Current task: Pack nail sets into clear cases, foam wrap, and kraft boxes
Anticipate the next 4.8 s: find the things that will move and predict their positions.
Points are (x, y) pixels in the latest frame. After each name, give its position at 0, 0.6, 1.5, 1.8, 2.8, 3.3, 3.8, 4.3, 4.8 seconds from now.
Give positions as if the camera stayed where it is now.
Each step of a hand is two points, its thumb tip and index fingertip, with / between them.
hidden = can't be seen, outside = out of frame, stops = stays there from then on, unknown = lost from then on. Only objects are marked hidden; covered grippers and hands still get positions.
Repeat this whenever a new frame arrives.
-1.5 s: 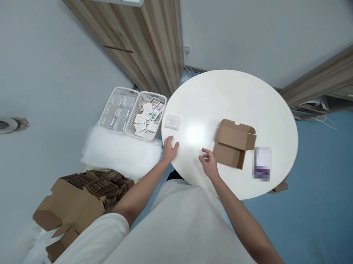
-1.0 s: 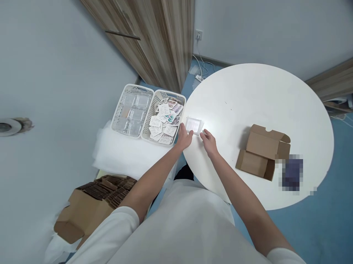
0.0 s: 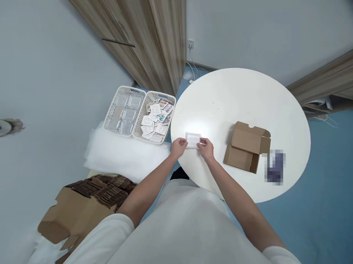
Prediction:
foam-wrapped nail case: (192, 140) (245, 160) (248, 162) (248, 161) (245, 171) (256, 176) stops
kraft mailer box: (245, 148) (245, 148) (245, 148) (245, 148) (237, 154) (239, 155) (238, 155) (242, 155) (247, 155)
left hand: (187, 143)/(186, 141) (229, 159)/(230, 156) (233, 167)/(234, 163) (230, 169)/(232, 164) (225, 174)/(228, 172) (225, 153)/(218, 141) (223, 159)/(219, 153) (230, 135)/(227, 139) (227, 137)/(232, 138)
right hand: (198, 144)/(200, 139) (244, 164)/(244, 156) (244, 166)/(239, 159) (243, 166)/(239, 159) (238, 177)/(233, 169) (271, 158)/(263, 154) (267, 153)/(257, 151) (273, 145)/(257, 147) (283, 151)/(261, 146)

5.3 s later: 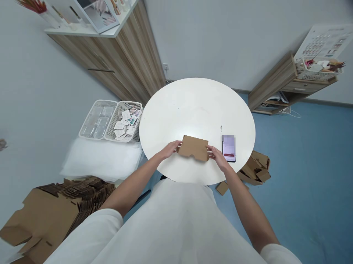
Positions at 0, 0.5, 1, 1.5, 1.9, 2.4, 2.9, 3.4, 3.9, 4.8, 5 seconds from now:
kraft mailer box: (194, 148) (195, 150) (194, 150) (195, 151) (196, 148) (197, 145) (196, 146) (195, 150) (191, 158) (187, 165) (189, 167)
left hand: (179, 140)/(185, 143) (186, 157)/(184, 150) (184, 158)/(182, 148) (185, 159)/(185, 147) (183, 147)/(185, 144) (185, 143)/(185, 145) (184, 141)/(184, 140) (183, 151)/(183, 145) (182, 166)/(180, 152) (177, 158)/(177, 154) (180, 157)/(181, 156)
right hand: (213, 147)/(206, 146) (203, 161)/(205, 153) (203, 165)/(206, 156) (207, 161)/(209, 152) (212, 147)/(209, 144) (212, 142)/(208, 144) (212, 143)/(208, 141) (209, 152)/(207, 147) (201, 170)/(203, 160) (197, 171)/(202, 165) (200, 171)/(203, 164)

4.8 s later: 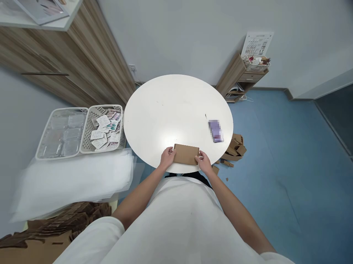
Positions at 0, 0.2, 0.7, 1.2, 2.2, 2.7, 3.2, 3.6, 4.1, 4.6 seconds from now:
kraft mailer box: (186, 155) (188, 156) (238, 160) (265, 150) hidden hidden hidden hidden hidden hidden
left hand: (175, 151)/(173, 149) (178, 149)/(178, 149) (234, 152)/(227, 151) (261, 144)/(252, 143) (206, 149)/(203, 143) (162, 158)/(161, 155) (145, 169)/(142, 166) (115, 160)/(115, 157) (101, 139)/(97, 139) (102, 138)/(98, 139)
right hand: (196, 157)/(198, 151) (199, 156)/(199, 150) (250, 161)/(249, 159) (271, 158)/(274, 157) (231, 149)/(233, 143) (182, 156)/(180, 153) (171, 154)/(169, 153) (144, 145)/(145, 144) (101, 144)/(104, 140) (99, 141)/(103, 137)

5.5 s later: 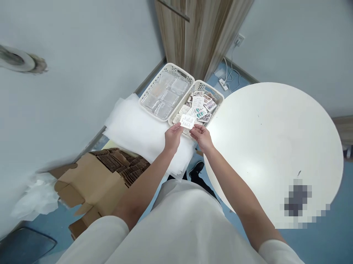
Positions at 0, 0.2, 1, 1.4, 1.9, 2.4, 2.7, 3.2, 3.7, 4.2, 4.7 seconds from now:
press-on nail set card: (188, 122) (196, 132) (252, 188) (259, 201) (264, 196) (263, 199) (257, 197) (244, 178) (222, 156) (214, 150) (215, 148)
left hand: (183, 128)/(181, 124) (193, 143)/(191, 137) (248, 192)/(243, 186) (262, 201)/(259, 197) (266, 202)/(257, 200) (263, 200)/(255, 198) (260, 195)/(253, 191) (241, 179)/(238, 167) (216, 162)/(219, 149) (209, 154)/(211, 143) (208, 155)/(211, 144)
right hand: (192, 130)/(195, 126) (202, 139)/(204, 133) (265, 198)/(261, 187) (269, 205)/(266, 198) (260, 208)/(255, 207) (271, 212)/(282, 201) (260, 210)/(272, 196) (245, 190)/(251, 178) (223, 166)/(227, 155) (213, 159)/(218, 148) (211, 162)/(215, 151)

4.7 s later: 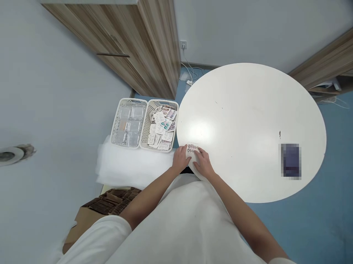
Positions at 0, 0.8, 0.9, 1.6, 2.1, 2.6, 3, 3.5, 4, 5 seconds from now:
left hand: (190, 157)/(188, 146) (188, 157)/(188, 145) (188, 157)/(188, 145) (188, 159)/(187, 145) (192, 167)/(190, 155) (199, 191)/(195, 178) (180, 210)/(177, 195) (152, 209)/(149, 194) (139, 183)/(136, 172) (136, 149)/(132, 143)
right hand: (195, 163)/(194, 151) (192, 159)/(191, 149) (191, 159)/(191, 149) (201, 170)/(200, 156) (209, 181)/(204, 167) (217, 188)/(210, 179) (211, 187)/(204, 179) (177, 195)/(171, 186) (160, 168)/(155, 162) (140, 151)/(137, 142)

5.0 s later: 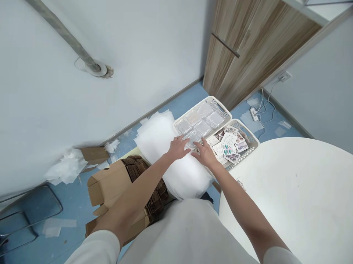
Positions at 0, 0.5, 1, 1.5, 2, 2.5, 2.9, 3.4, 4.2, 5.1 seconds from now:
clear plastic case: (192, 139) (192, 140) (192, 145) (204, 208) outside outside outside outside outside outside
left hand: (191, 150)/(190, 140) (190, 150)/(189, 141) (191, 155)/(191, 144) (196, 208)/(198, 189) outside/(242, 250) outside outside outside outside outside
right hand: (192, 154)/(194, 143) (192, 151)/(193, 144) (198, 159)/(200, 150) (211, 230)/(217, 218) outside outside outside outside outside outside

